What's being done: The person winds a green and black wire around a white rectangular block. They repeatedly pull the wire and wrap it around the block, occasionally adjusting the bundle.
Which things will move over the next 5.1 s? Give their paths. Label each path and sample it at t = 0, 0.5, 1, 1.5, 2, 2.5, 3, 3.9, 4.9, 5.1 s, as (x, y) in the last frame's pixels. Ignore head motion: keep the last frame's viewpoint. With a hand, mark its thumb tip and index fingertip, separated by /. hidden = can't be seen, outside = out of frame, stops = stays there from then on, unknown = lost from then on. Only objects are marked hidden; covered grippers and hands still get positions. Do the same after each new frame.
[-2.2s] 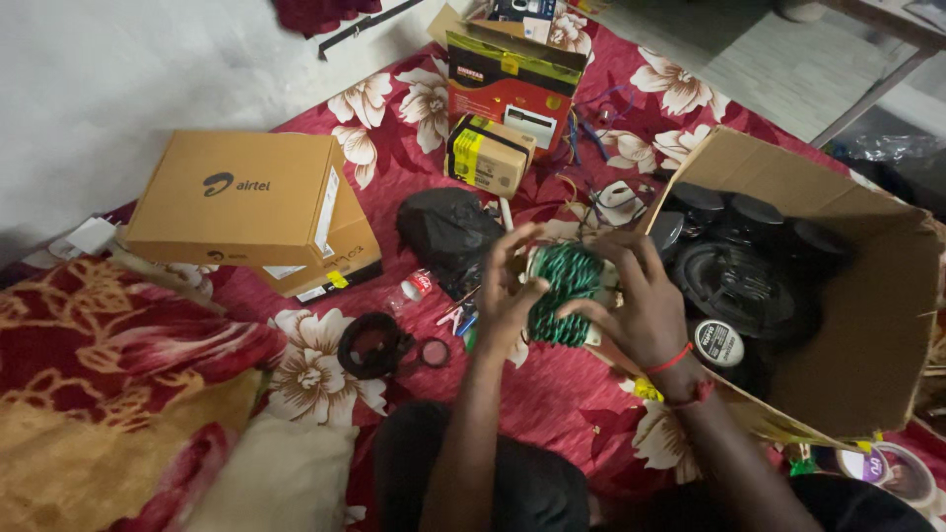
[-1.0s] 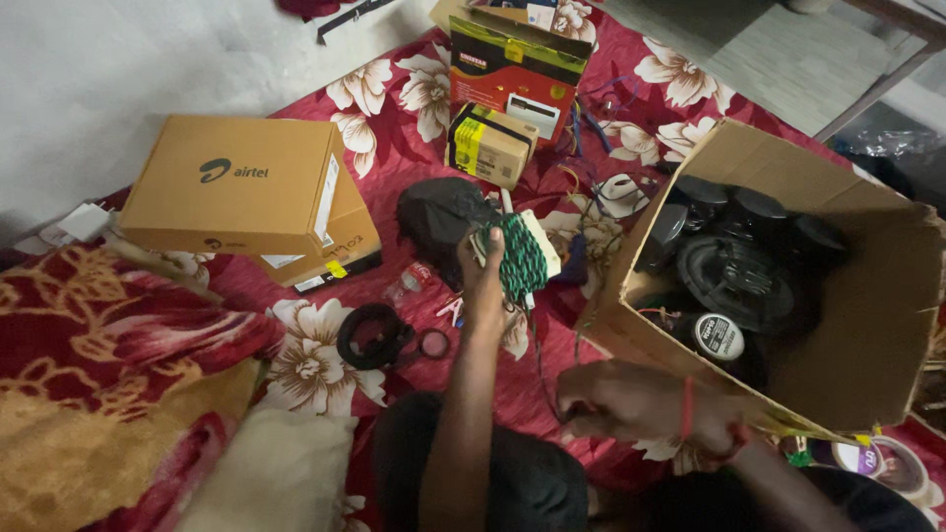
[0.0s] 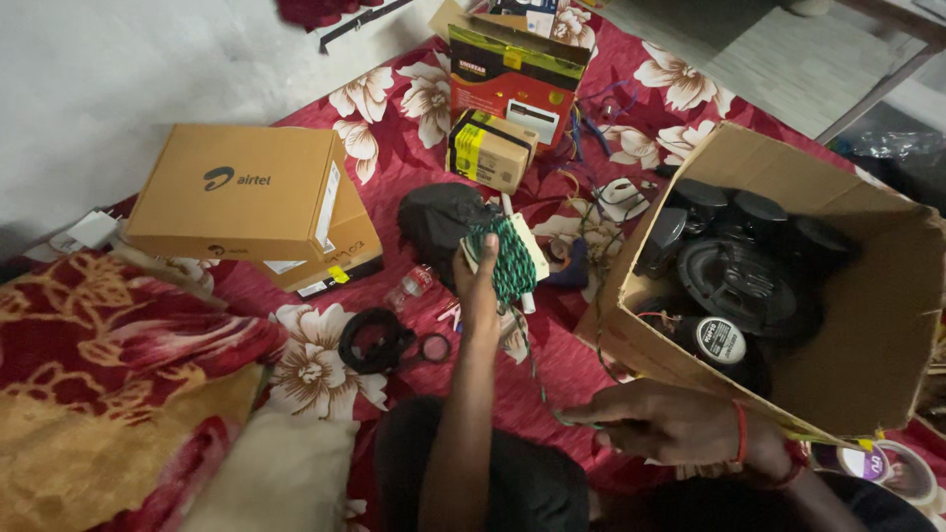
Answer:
white block wound with green and black wire: (506, 262) (557, 297) (564, 306) (539, 264) (531, 258) (553, 300) (574, 312) (554, 296) (503, 253) (491, 250)
left hand: (493, 238)/(484, 228) (550, 306)/(546, 237) (547, 319)/(547, 240) (525, 264)/(507, 228) (528, 260)/(492, 227) (553, 310)/(542, 242) (567, 334)/(563, 255) (550, 310)/(528, 234) (513, 260)/(475, 214) (497, 252)/(453, 209)
right hand: (605, 442)/(562, 418) (611, 253)/(624, 241) (594, 253)/(589, 254) (558, 303)/(552, 279) (551, 360)/(550, 348) (597, 303)/(614, 282) (614, 257)/(617, 257) (578, 277)/(575, 262) (660, 307)/(634, 273) (663, 297)/(629, 283)

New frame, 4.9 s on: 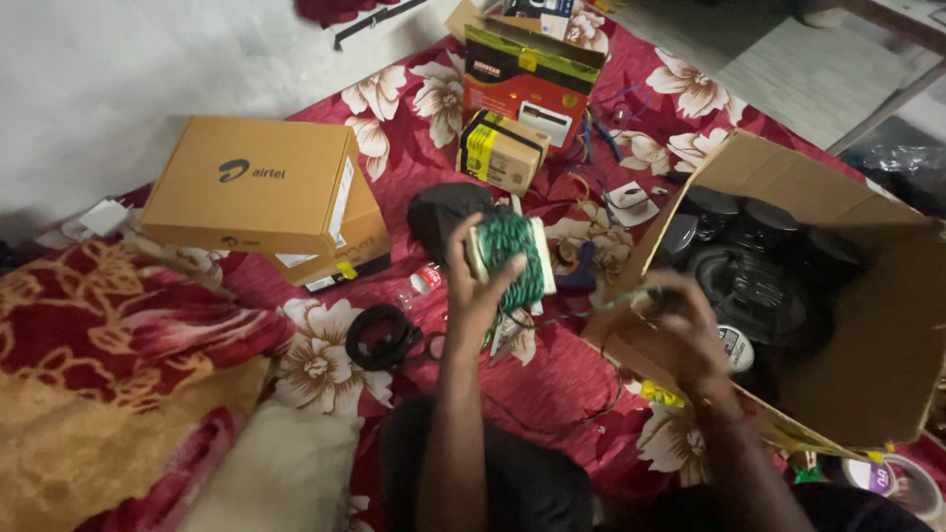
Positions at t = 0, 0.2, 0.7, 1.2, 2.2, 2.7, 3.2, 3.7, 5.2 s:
white block wound with green and black wire: (510, 259) (498, 255) (525, 264) (539, 273) (579, 305) (579, 340) (586, 331) (587, 331) (557, 332)
left hand: (521, 265)/(482, 219) (505, 257)/(461, 214) (526, 270)/(485, 224) (548, 280)/(510, 225) (583, 309)/(564, 246) (573, 394)/(582, 284) (584, 384)/(581, 271) (580, 376)/(579, 265) (565, 343)/(565, 275)
right hand: (668, 313)/(642, 279) (671, 303)/(637, 289) (545, 328)/(541, 335) (569, 349)/(567, 331) (585, 375)/(608, 346) (610, 351)/(630, 325) (616, 319)/(626, 303) (614, 283)/(609, 276) (576, 345)/(586, 324)

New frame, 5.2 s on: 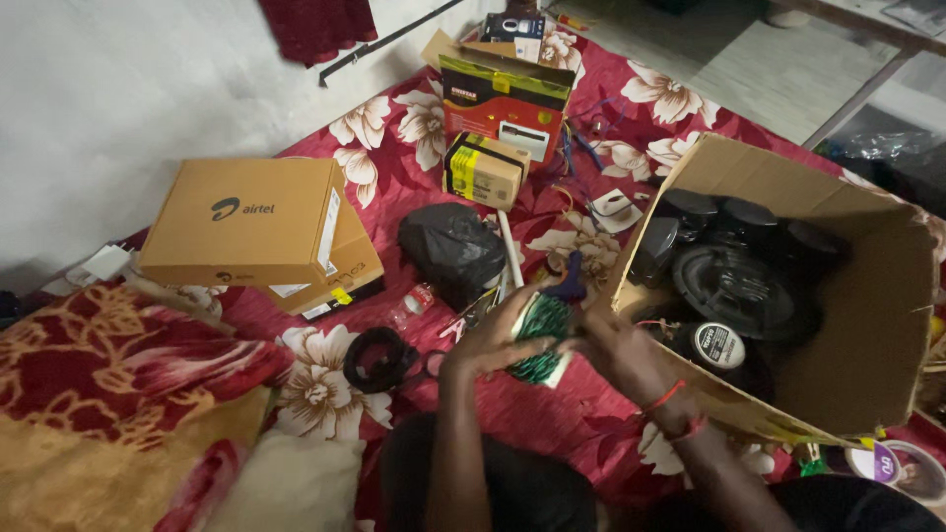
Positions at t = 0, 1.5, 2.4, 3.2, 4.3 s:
white block wound with green and black wire: (542, 337) (534, 288) (549, 332) (544, 281) (568, 279)
left hand: (551, 347)/(548, 281) (548, 297)/(503, 232) (523, 339)/(539, 258) (504, 275)/(524, 248) (539, 323)/(541, 251)
right hand: (561, 349)/(570, 328) (575, 354)/(573, 333) (592, 289)/(596, 271) (581, 316)/(583, 308) (602, 284)/(609, 277)

